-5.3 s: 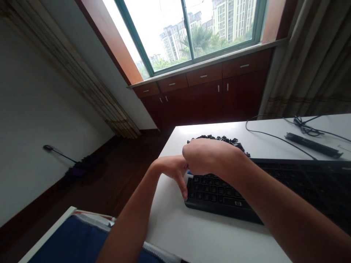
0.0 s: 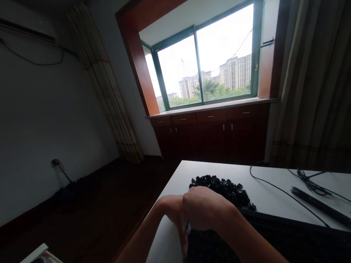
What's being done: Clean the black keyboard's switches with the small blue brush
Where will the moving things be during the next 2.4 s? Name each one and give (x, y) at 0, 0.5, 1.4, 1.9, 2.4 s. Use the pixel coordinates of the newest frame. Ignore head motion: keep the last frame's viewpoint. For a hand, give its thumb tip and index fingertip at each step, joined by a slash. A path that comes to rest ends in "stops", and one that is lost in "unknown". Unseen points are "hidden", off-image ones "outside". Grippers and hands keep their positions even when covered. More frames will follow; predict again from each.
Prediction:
small blue brush: (188, 226) (187, 226) (191, 228) (192, 224) (195, 226)
left hand: (182, 260)/(207, 236) (183, 259)/(203, 237) (183, 258)/(202, 233) (180, 258)/(206, 229) (180, 258)/(206, 226)
right hand: (193, 226)/(194, 217) (195, 228)/(195, 220) (197, 224)/(196, 219) (201, 221)/(199, 217) (201, 220)/(198, 217)

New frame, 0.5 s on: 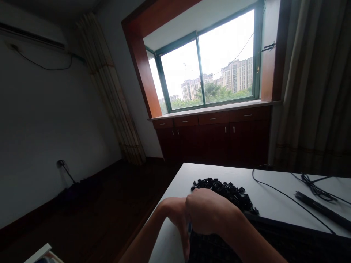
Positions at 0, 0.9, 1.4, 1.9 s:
small blue brush: (190, 227) (194, 229) (194, 226) (198, 228)
left hand: (185, 261)/(205, 240) (185, 260)/(204, 235) (182, 260)/(208, 232) (182, 259)/(208, 229)
right hand: (197, 230)/(197, 222) (199, 226)/(198, 222) (204, 223)/(201, 219) (204, 222)/(200, 219)

